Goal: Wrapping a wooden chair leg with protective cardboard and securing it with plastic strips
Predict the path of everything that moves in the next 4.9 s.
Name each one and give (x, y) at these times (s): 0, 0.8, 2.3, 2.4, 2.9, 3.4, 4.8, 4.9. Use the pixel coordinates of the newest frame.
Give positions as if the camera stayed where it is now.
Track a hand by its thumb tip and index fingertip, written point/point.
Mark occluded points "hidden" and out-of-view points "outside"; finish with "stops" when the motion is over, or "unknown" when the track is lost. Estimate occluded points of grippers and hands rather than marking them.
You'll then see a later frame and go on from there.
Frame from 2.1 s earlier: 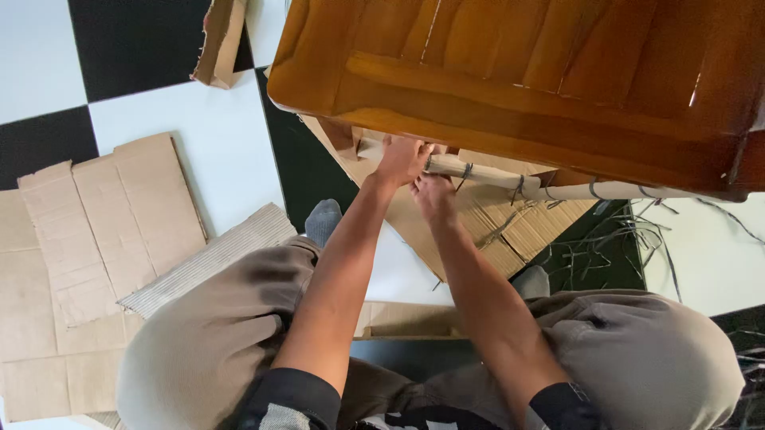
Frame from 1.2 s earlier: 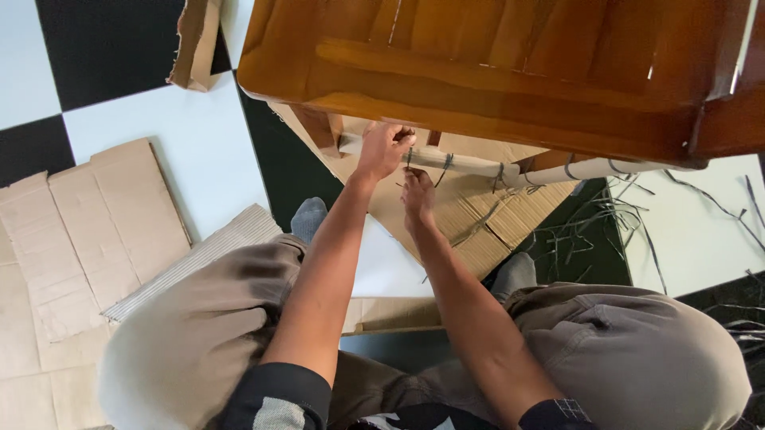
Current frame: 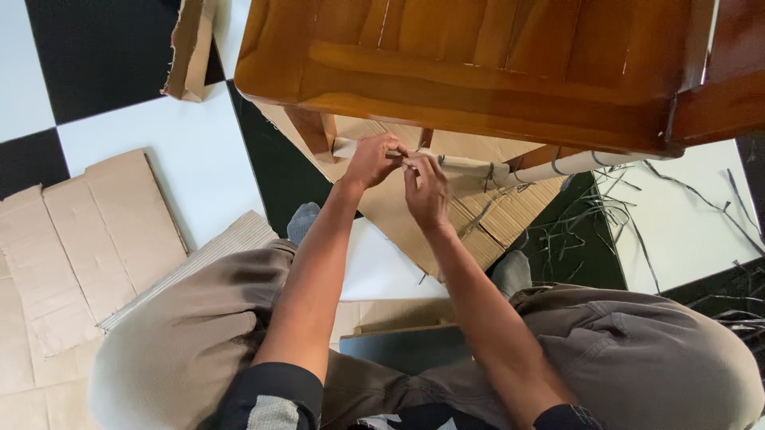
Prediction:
left hand: (406, 162)/(407, 157) (404, 162)/(409, 158) (404, 148)/(403, 147) (401, 148)/(402, 147) (400, 140)/(399, 142) (398, 139)/(396, 140) (403, 153)/(396, 153) (405, 156)/(397, 155)

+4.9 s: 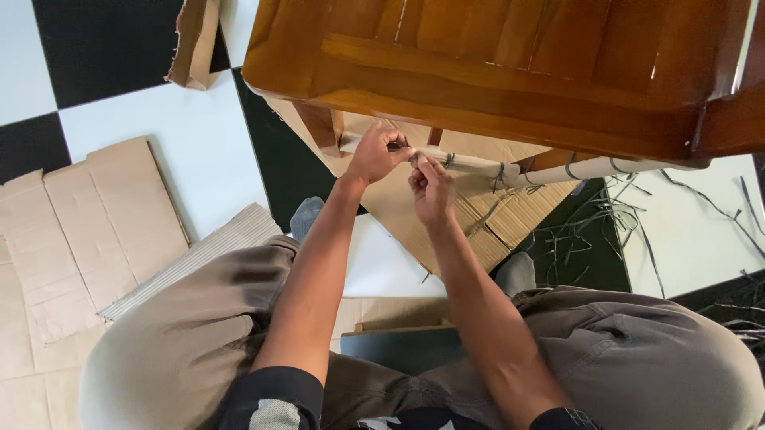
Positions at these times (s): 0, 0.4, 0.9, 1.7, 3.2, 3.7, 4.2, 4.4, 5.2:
right hand: (421, 157)/(418, 159) (414, 156)/(411, 158) (413, 154)/(413, 157) (415, 153)/(415, 153) (411, 160)/(410, 157) (411, 160)/(414, 159) (412, 162)/(411, 158) (409, 161)/(411, 160) (407, 180)/(408, 183)

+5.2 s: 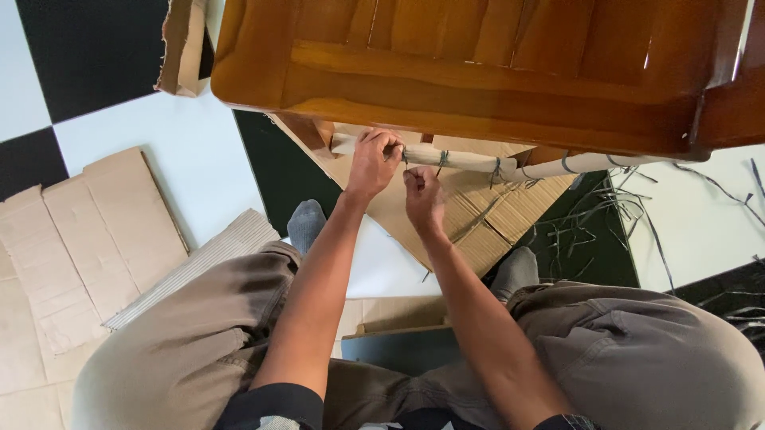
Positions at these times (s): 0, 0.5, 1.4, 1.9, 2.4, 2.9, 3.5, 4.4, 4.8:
varnished wooden chair: (476, 66) (476, 66) (476, 66) (476, 66) (476, 66) (476, 66) (506, 81) (569, 81) (587, 115)
gray plastic strip: (404, 156) (399, 159) (408, 173) (408, 173) (408, 173) (408, 173) (423, 180) (465, 183) (486, 200)
gray plastic strip: (480, 216) (480, 216) (484, 214) (481, 222) (410, 218) (553, 203) hidden hidden (470, 222)
large flat cardboard sheet: (457, 196) (457, 196) (457, 196) (457, 196) (457, 196) (457, 196) (457, 196) (474, 207) (492, 217)
left hand: (402, 148)/(398, 151) (402, 147)/(395, 149) (395, 164)/(399, 140) (386, 184)/(382, 164) (405, 208)/(405, 210) (340, 159)/(304, 141) (348, 146)/(313, 129) (389, 175)/(362, 146) (400, 211)/(385, 203)
right hand: (405, 174)/(406, 177) (397, 186)/(398, 188) (456, 225)/(457, 219) (461, 236)/(472, 218) (417, 226)/(416, 227) (546, 174)/(553, 182) (578, 153)/(587, 157) (606, 148)/(588, 155) (466, 206)/(469, 202)

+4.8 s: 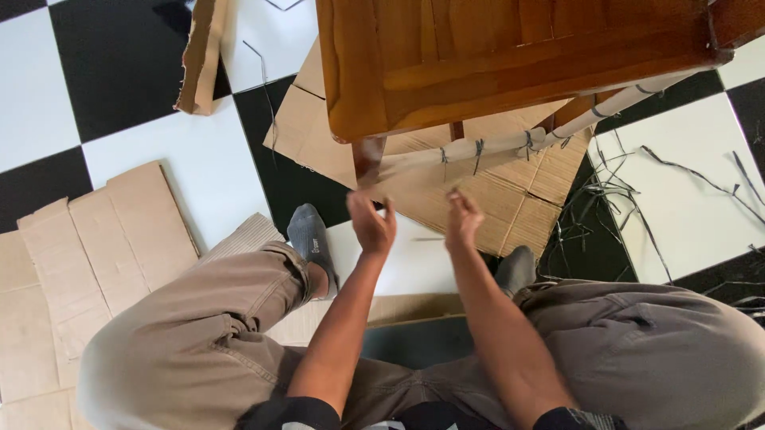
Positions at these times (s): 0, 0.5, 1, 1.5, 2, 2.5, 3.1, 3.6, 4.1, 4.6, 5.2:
gray plastic strip: (452, 203) (411, 228) (414, 224) (413, 226) (414, 217) (411, 194) (405, 168) (405, 167) (408, 175) (410, 179) (415, 180)
left hand: (388, 198)/(373, 191) (415, 184)/(423, 161) (424, 185)/(419, 193) (421, 181)/(416, 187) (411, 186)/(418, 157) (405, 185)/(414, 173) (409, 178)/(411, 180) (408, 180)/(410, 180) (416, 185)/(411, 188) (419, 185)/(418, 189) (426, 189)/(421, 188)
right hand: (451, 194)/(454, 190) (413, 198)/(413, 188) (416, 189)/(412, 187) (419, 186)/(414, 194) (413, 198)/(406, 201) (413, 198)/(413, 202) (411, 148)/(416, 166) (413, 152)/(408, 152) (448, 169)/(435, 187) (410, 199)/(414, 183) (415, 187)/(409, 185)

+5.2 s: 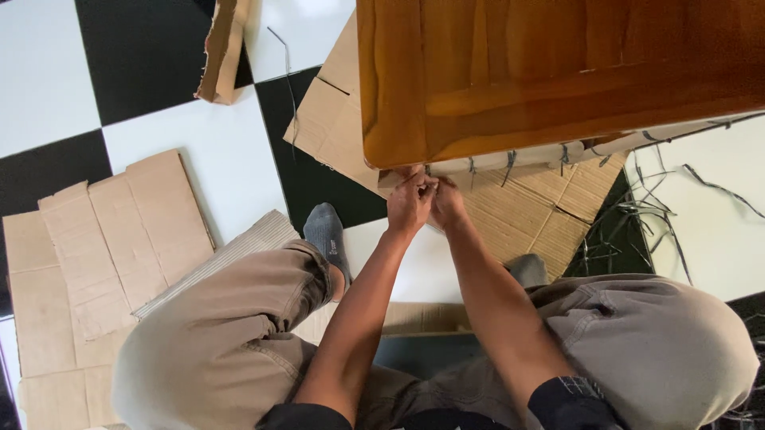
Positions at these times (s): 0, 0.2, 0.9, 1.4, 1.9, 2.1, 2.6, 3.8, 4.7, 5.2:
left hand: (439, 185)/(434, 184) (435, 180)/(431, 181) (414, 180)/(414, 179) (419, 183)/(420, 179) (420, 189)/(411, 182) (418, 193)/(415, 186) (417, 194)/(421, 187) (419, 169)/(416, 179) (417, 170)/(411, 173) (417, 166)/(413, 181)
right hand: (427, 182)/(421, 179) (425, 185)/(421, 182) (418, 189)/(416, 195) (430, 173)/(431, 181) (418, 172)/(420, 176) (423, 170)/(422, 178) (428, 157)/(425, 156) (425, 175)/(422, 169) (425, 176)/(423, 179) (425, 178)/(424, 172)

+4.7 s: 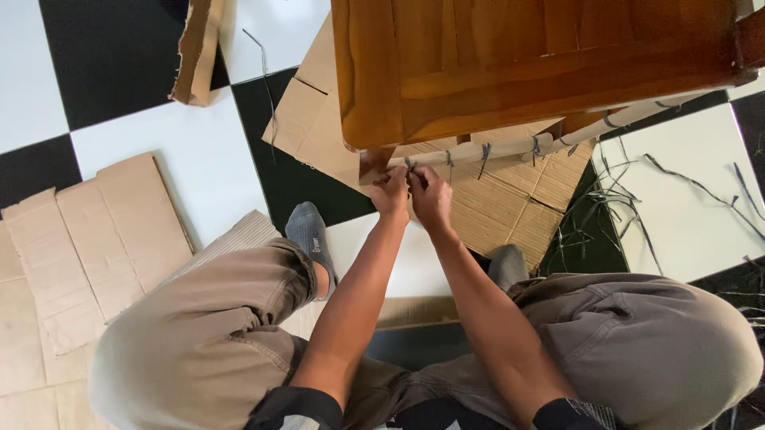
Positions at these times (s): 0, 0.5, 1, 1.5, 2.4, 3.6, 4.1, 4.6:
left hand: (404, 169)/(397, 172) (404, 165)/(399, 180) (408, 169)/(409, 178) (409, 164)/(409, 169) (407, 153)/(409, 151) (410, 172)/(395, 163) (402, 162)/(400, 157) (406, 161)/(401, 162)

